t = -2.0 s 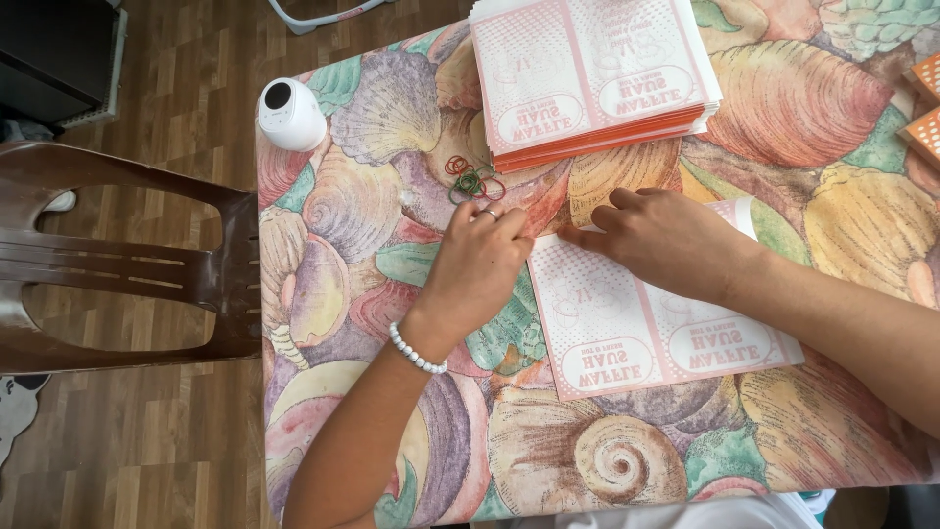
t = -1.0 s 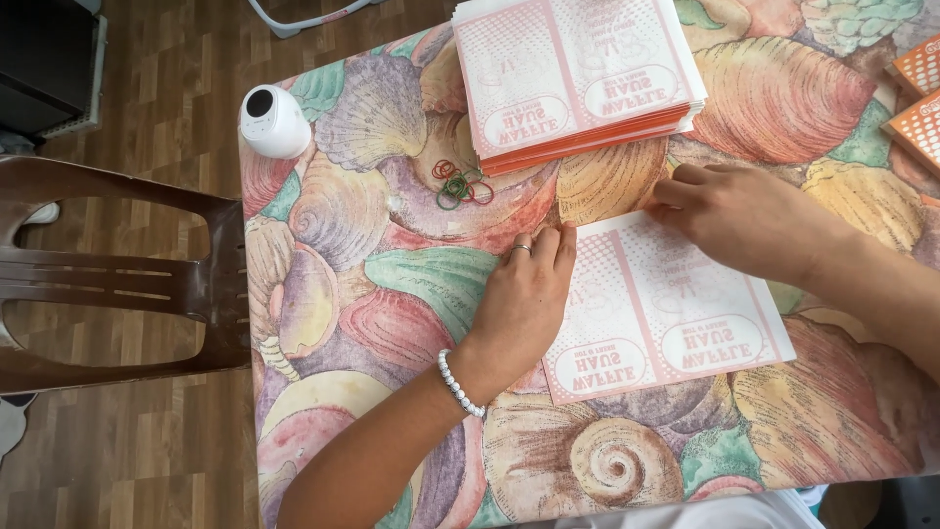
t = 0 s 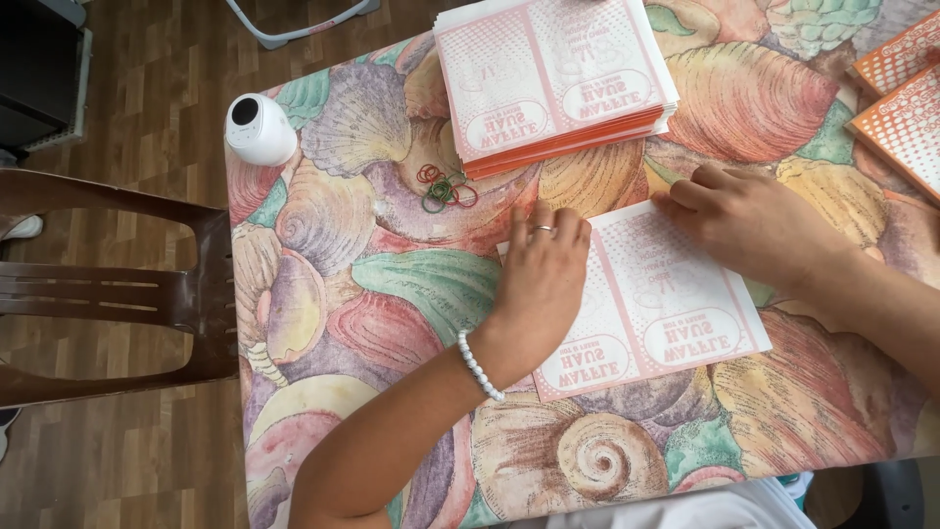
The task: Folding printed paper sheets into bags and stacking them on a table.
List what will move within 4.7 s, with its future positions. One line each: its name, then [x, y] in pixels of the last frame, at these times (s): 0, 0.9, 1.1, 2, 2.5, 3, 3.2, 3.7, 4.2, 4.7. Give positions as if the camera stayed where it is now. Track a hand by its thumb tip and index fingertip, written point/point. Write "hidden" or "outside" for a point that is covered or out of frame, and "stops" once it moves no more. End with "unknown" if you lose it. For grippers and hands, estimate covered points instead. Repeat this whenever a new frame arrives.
Waffle Haus printed paper bag sheet: [632, 297] [631, 296] [629, 294] [630, 295] [652, 255] [605, 180] [610, 181] [556, 217] [627, 271] [617, 312]
left hand: [560, 251]/[577, 222] [574, 252]/[592, 215] [532, 264]/[567, 221] [619, 266]/[583, 203] [622, 245]/[574, 243] [551, 228]/[525, 229] [539, 229]/[525, 252] [538, 225]/[522, 257] [544, 281]/[551, 251] [522, 287]/[510, 250]
right hand: [694, 215]/[662, 199] [681, 206]/[644, 202] [666, 222]/[637, 208] [692, 209]/[688, 210] [789, 93]/[759, 103] [694, 158]/[702, 22] [684, 148]/[723, 18] [496, 207]/[499, 132] [509, 160]/[512, 163] [513, 231]/[501, 224]

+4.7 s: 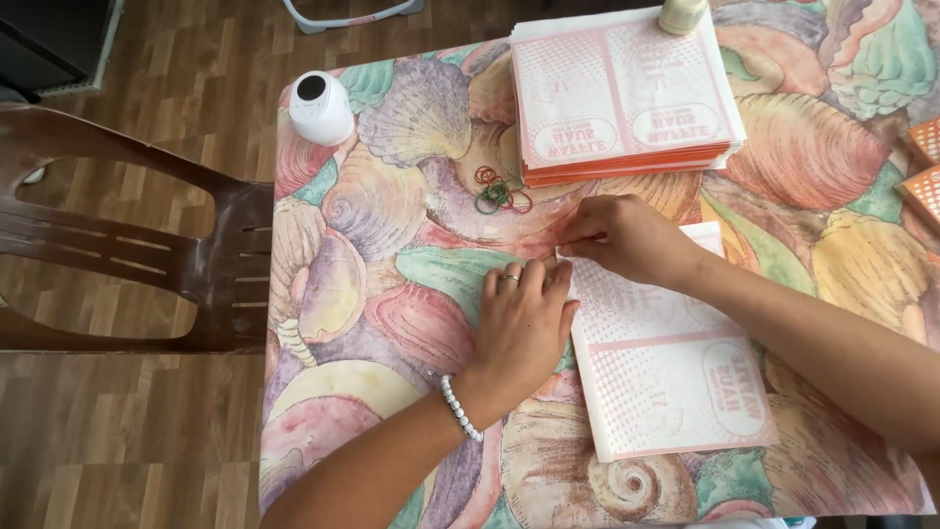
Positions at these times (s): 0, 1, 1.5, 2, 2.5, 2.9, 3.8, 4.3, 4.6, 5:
left hand: [576, 304]/[568, 267] [581, 305]/[560, 258] [576, 306]/[560, 261] [573, 306]/[557, 262] [572, 301]/[592, 245] [583, 309]/[592, 252] [581, 284]/[615, 251] [607, 294]/[613, 270] [604, 280]/[639, 252] [608, 281]/[645, 251]
right hand: [567, 249]/[555, 241] [597, 259]/[598, 262] [604, 266]/[610, 275] [605, 266]/[607, 270] [609, 264]/[604, 265] [679, 265]/[629, 250] [692, 265]/[646, 253] [699, 262]/[643, 248] [697, 267]/[656, 259] [703, 262]/[668, 254]

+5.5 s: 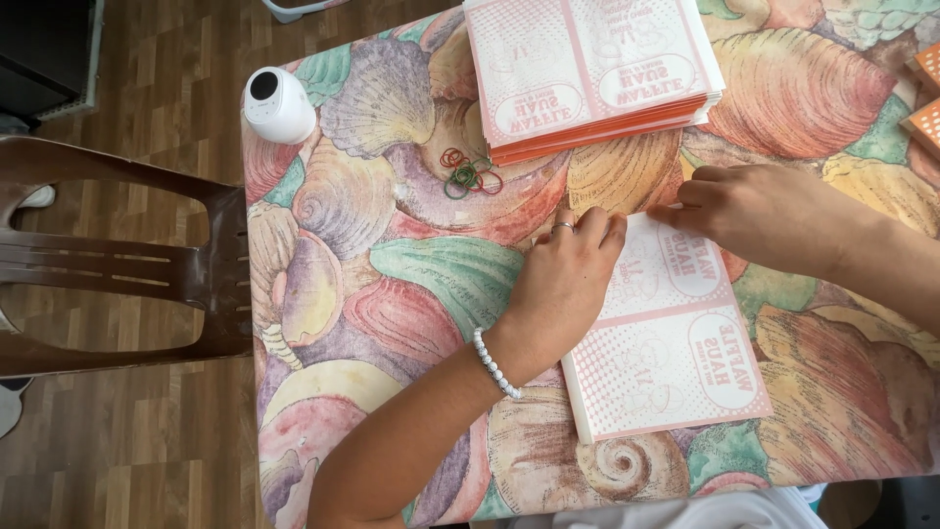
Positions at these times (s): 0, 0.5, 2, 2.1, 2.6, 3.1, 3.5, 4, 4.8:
Waffle Haus printed paper bag sheet: [654, 314] [655, 315] [684, 251] [691, 237] [642, 208] [639, 186] [599, 192] [588, 227] [559, 248]
left hand: [589, 253]/[614, 220] [585, 241]/[589, 219] [566, 212]/[573, 198] [553, 188]/[549, 151] [570, 193]/[577, 157] [547, 204]/[536, 174] [541, 210]/[517, 149] [529, 208]/[523, 179] [527, 213]/[521, 194]
right hand: [705, 214]/[654, 213] [711, 210]/[717, 224] [789, 212]/[743, 212] [794, 199]/[757, 203] [761, 230]/[738, 74] [640, 183]/[630, 112] [611, 190]/[632, 161] [625, 205]/[650, 153] [614, 245]/[612, 218]

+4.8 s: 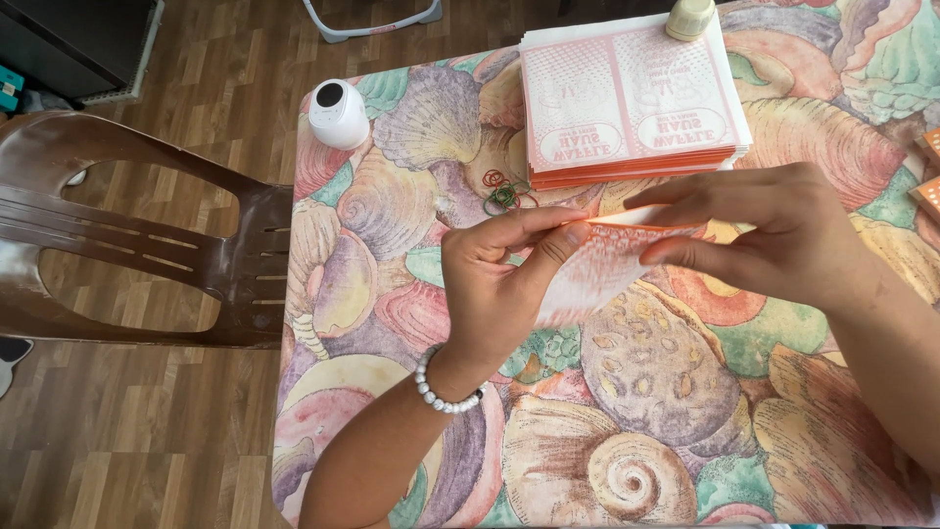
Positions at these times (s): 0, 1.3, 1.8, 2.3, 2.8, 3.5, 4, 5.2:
Waffle Haus printed paper bag sheet: [605, 264] [644, 245] [642, 257] [701, 290] [663, 255] [680, 263] [678, 263] [673, 267]
left hand: [582, 230]/[577, 214] [573, 230]/[567, 212] [561, 226]/[555, 218] [597, 244]/[597, 235] [576, 251]/[573, 235] [617, 294]/[618, 266] [619, 301]/[624, 244] [619, 306]/[628, 245]
right hand: [653, 267]/[653, 243] [705, 225]/[711, 195] [714, 211]/[729, 181] [692, 177]/[692, 179] [591, 275]/[602, 278] [642, 323]/[639, 312] [718, 320]/[705, 309] [692, 232]/[687, 233]

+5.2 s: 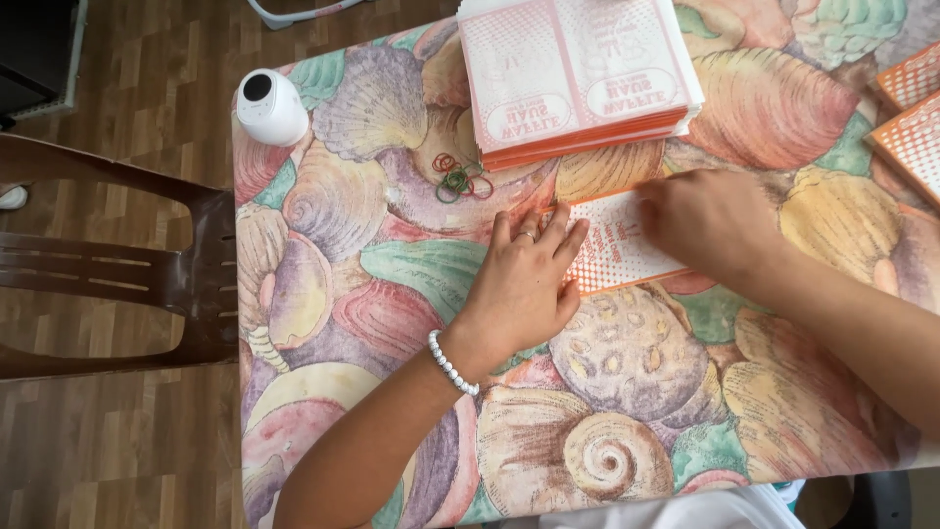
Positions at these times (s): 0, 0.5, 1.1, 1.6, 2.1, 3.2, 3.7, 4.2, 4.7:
Waffle Haus printed paper bag sheet: [632, 238] [653, 238] [646, 239] [644, 235] [716, 214] [512, 57] [513, 71] stops
white and pink printed paper sheets: [573, 63] [573, 63] [573, 63] [573, 63] [573, 63] [584, 34] [582, 36] [581, 38] [570, 37]
left hand: [580, 285]/[583, 221] [582, 285]/[575, 215] [575, 289]/[572, 224] [562, 233]/[559, 191] [603, 201]/[585, 203] [534, 141]/[507, 108] [521, 113]/[519, 116] [516, 107]/[486, 81] [415, 64]/[466, 95]
right hand: [649, 200]/[646, 201] [682, 296]/[664, 278] [622, 221]/[590, 204] [701, 190]/[684, 180] [720, 181]/[688, 183] [569, 74]/[571, 69] [553, 125]/[548, 108] [559, 112]/[556, 103] [550, 111]/[535, 60]

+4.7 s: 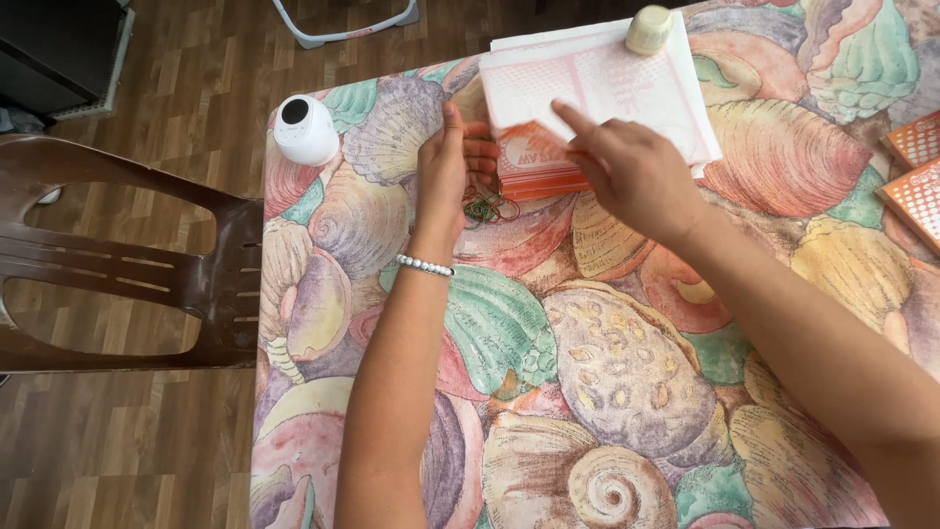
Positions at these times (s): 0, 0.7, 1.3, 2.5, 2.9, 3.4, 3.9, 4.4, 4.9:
white and pink printed paper sheets: [595, 85] [568, 145] [621, 143] [624, 192] [621, 184] [621, 176] [620, 179] [617, 176] [617, 171]
small cream-colored jar: [648, 31] [633, 45] [654, 27] stops
left hand: [449, 105]/[493, 134] [476, 138]/[476, 142] [509, 152]/[504, 135] [510, 194]/[522, 192] [515, 198]/[516, 213] [515, 198]/[524, 194] [518, 202]/[523, 198] [517, 202]/[519, 186] [514, 202]/[521, 198]
right hand: [573, 154]/[561, 108] [638, 47]/[623, 37] [704, 160]/[714, 116] [703, 191]/[746, 100] [701, 191]/[744, 100] [697, 192]/[711, 156] [693, 195]/[701, 175] [692, 194]/[691, 179] [688, 194]/[684, 179]

